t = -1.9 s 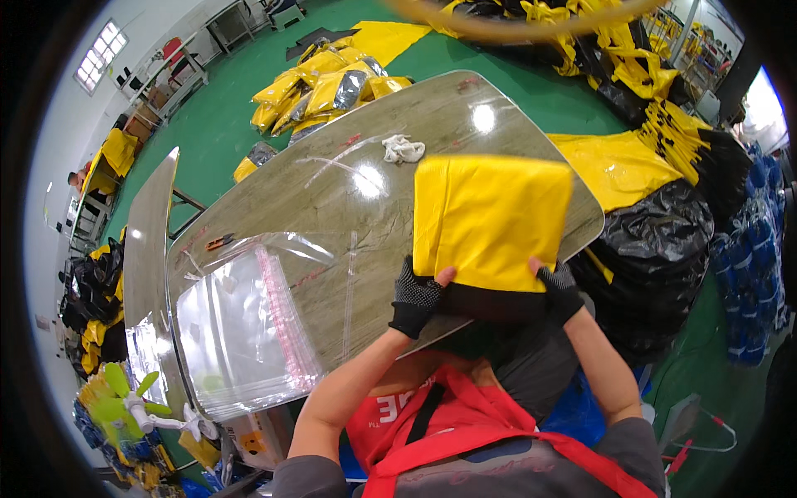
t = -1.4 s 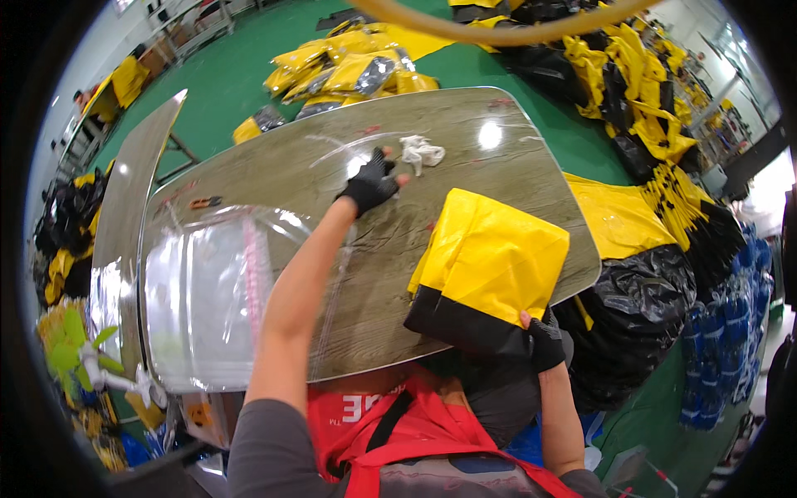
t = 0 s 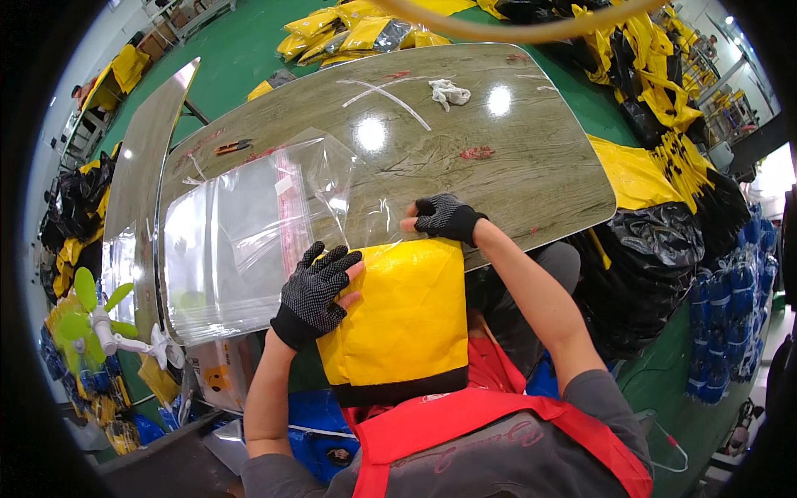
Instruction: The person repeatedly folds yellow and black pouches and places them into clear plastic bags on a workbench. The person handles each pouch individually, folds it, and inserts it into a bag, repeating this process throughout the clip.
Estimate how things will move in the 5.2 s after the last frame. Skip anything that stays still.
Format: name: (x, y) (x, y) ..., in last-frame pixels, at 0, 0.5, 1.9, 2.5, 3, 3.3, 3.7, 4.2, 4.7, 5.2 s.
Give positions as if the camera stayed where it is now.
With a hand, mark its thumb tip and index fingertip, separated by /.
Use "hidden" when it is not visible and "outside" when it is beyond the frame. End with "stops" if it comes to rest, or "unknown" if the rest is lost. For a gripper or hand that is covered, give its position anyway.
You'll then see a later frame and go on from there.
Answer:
yellow and black pouch: (396, 321) (406, 315) (431, 319) (423, 317) (431, 314) (426, 325) (478, 216) (505, 192) (502, 232) (517, 325)
clear plastic bag: (318, 212) (388, 192) (416, 211) (434, 222) (430, 235) (433, 283) (501, 213) (533, 188) (528, 229) (524, 299)
left hand: (355, 293)/(358, 260) (351, 293)/(347, 257) (365, 308)/(366, 297) (356, 302)/(363, 291) (355, 301)/(354, 281) (387, 395)/(391, 361) (441, 354)/(431, 336) (426, 230)/(410, 175) (388, 197)/(393, 172) (110, 230)/(171, 228)
right hand: (417, 224)/(424, 221) (455, 250)/(452, 246) (479, 307)/(476, 294) (491, 290)/(484, 282) (490, 302)/(479, 290) (475, 383)/(468, 345) (540, 253)/(566, 222) (587, 219)/(581, 188) (575, 198)/(562, 187) (662, 218)/(621, 197)

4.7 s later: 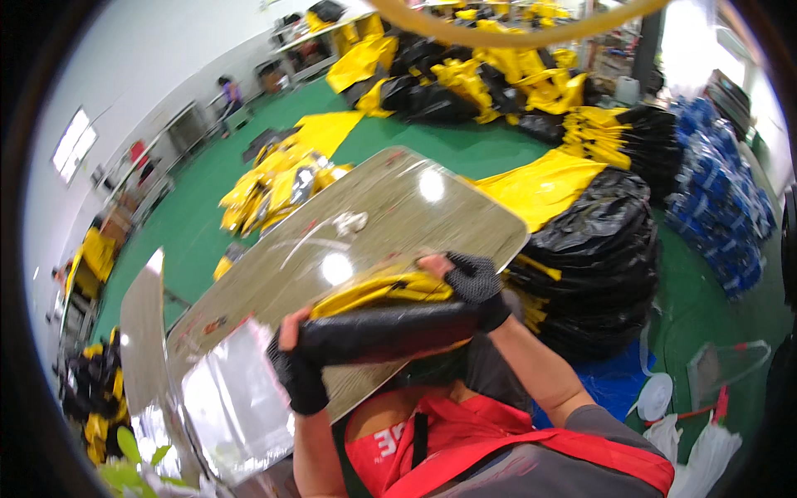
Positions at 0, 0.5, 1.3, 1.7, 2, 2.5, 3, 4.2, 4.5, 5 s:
yellow and black pouch: (389, 319) (375, 375) (373, 394) (373, 393) (375, 391) (377, 388) (390, 396) hidden hidden hidden
clear plastic bag: (389, 311) (368, 358) (365, 375) (366, 374) (369, 377) (376, 385) (387, 387) hidden hidden hidden
yellow and black pouch: hidden hidden hidden hidden hidden hidden hidden (418, 316) (420, 323) (360, 310)
left hand: (303, 331)/(304, 313) (158, 376)/(188, 377) (279, 329)/(298, 325) (284, 329)/(300, 324) (274, 330)/(287, 328) (294, 405)/(305, 401) (325, 384)/(322, 371) (249, 225)/(285, 236) (265, 298)/(271, 290) (215, 378)/(212, 374)
right hand: (433, 264)/(423, 261) (404, 267)/(392, 267) (293, 330)/(295, 325) (302, 283)/(304, 279) (466, 162)/(467, 157) (441, 344)/(420, 333) (460, 313)/(455, 292) (470, 377)/(457, 352) (563, 261)/(569, 257) (511, 202)/(520, 191)

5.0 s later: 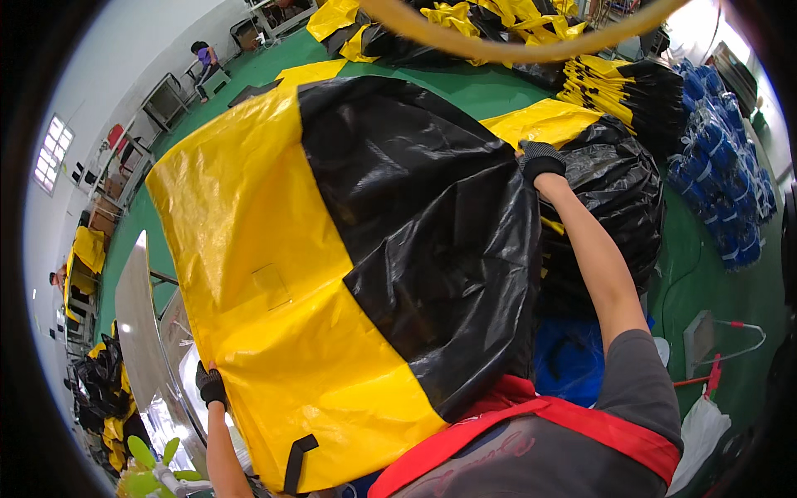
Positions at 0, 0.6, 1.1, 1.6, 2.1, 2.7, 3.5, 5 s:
yellow and black pouch: (349, 274) (363, 280) (358, 268) (352, 319) (365, 339) (380, 320) (379, 314) (368, 316)
left hand: (209, 359)/(205, 354) (350, 318)/(337, 284) (413, 316)/(403, 275) (339, 329)/(325, 303) (191, 396)/(185, 389) (312, 356)/(283, 327) (420, 321)/(420, 284) (246, 397)/(256, 416)
right hand: (514, 151)/(524, 139) (458, 254)/(441, 223) (360, 101)/(368, 84) (485, 301)/(466, 276) (485, 315)/(464, 303) (411, 199)/(411, 160) (400, 253)/(404, 238) (398, 237)/(418, 227)

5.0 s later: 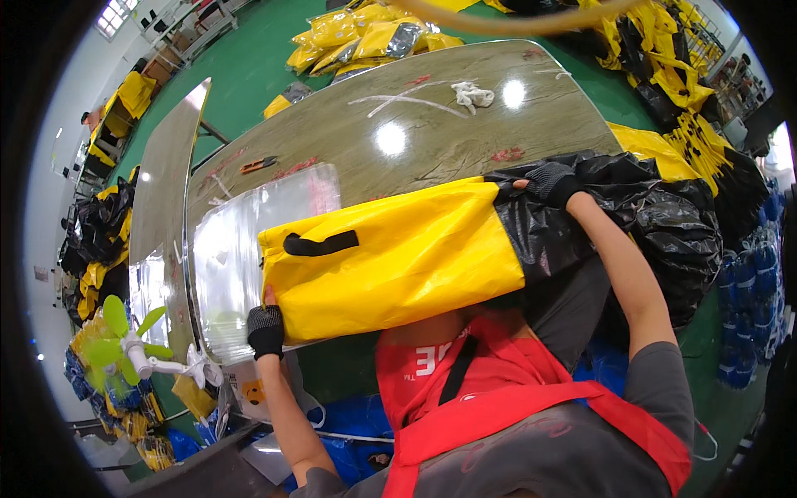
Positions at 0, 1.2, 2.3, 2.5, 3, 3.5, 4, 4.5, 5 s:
yellow and black pouch: (455, 247) (477, 230) (411, 246) (403, 243) (468, 217) (473, 221) (495, 269) (529, 195) (530, 196)
left hand: (271, 285)/(269, 309) (552, 224)/(545, 179) (255, 275)/(261, 269) (254, 281)/(267, 268) (504, 190)/(463, 156) (524, 187)/(519, 163) (479, 199)/(494, 189) (459, 167)/(453, 148) (322, 224)/(309, 203)
right hand: (515, 183)/(531, 184) (578, 188)/(576, 167) (413, 254)/(419, 204) (376, 246)/(374, 211) (404, 274)/(393, 253) (516, 271)/(510, 240) (546, 248)/(545, 228) (566, 227)/(557, 214) (578, 227)/(566, 215)

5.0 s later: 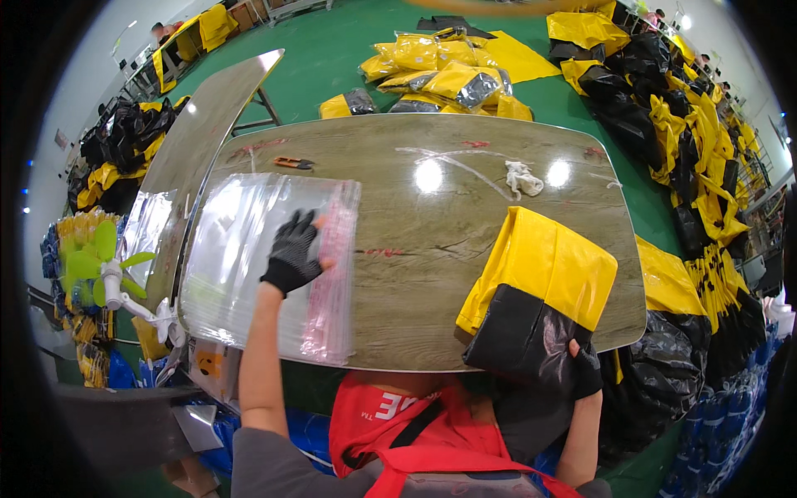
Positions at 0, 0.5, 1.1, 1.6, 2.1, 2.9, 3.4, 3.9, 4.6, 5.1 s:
yellow and black pouch: (538, 296) (529, 333) (505, 360) (510, 379) (425, 389) (424, 390) (412, 388) (427, 394) (437, 395) (422, 404)
clear plastic bag: (271, 268) (277, 266) (396, 282) (414, 279) (418, 283) (444, 275) (436, 287) (456, 287) (456, 315) (436, 357)
clear plastic bag: hidden hidden hidden hidden (389, 255) (409, 260) stops
left hand: (332, 251)/(326, 225) (321, 262)/(315, 231) (414, 315)/(427, 294) (415, 316)/(425, 293) (393, 333)/(406, 306) (377, 340)/(379, 317) (352, 346)/(350, 305) (376, 382)/(376, 356) (381, 352)/(393, 339) (340, 394)/(368, 366)
right hand: (571, 341)/(565, 324) (573, 364)/(569, 338) (563, 388)/(555, 360) (563, 407)/(557, 380) (474, 413)/(478, 383) (492, 340)/(499, 345) (473, 355)/(480, 333) (476, 412)/(475, 388) (507, 385)/(499, 368) (472, 457)/(475, 418)

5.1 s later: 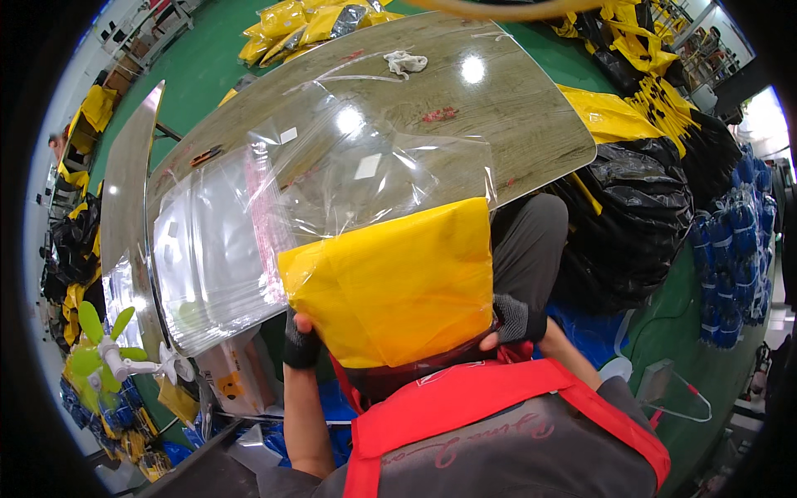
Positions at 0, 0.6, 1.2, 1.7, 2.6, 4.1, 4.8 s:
yellow and black pouch: (398, 296) (409, 286) (419, 281) (413, 285) (428, 185) (439, 184) (386, 277)
clear plastic bag: (389, 243) (398, 240) (412, 257) (400, 272) (422, 183) (433, 152) (380, 237)
left hand: (312, 318)/(333, 284) (329, 279)/(339, 258) (397, 367)/(394, 332) (395, 377)/(378, 343) (364, 229)/(361, 148) (116, 208)/(164, 161) (277, 154)/(301, 152)
right hand: (478, 334)/(463, 294) (483, 302)/(462, 280) (476, 362)/(479, 314) (478, 337)/(478, 317) (466, 255)/(501, 133) (637, 57)/(597, 58) (321, 147)/(317, 140)

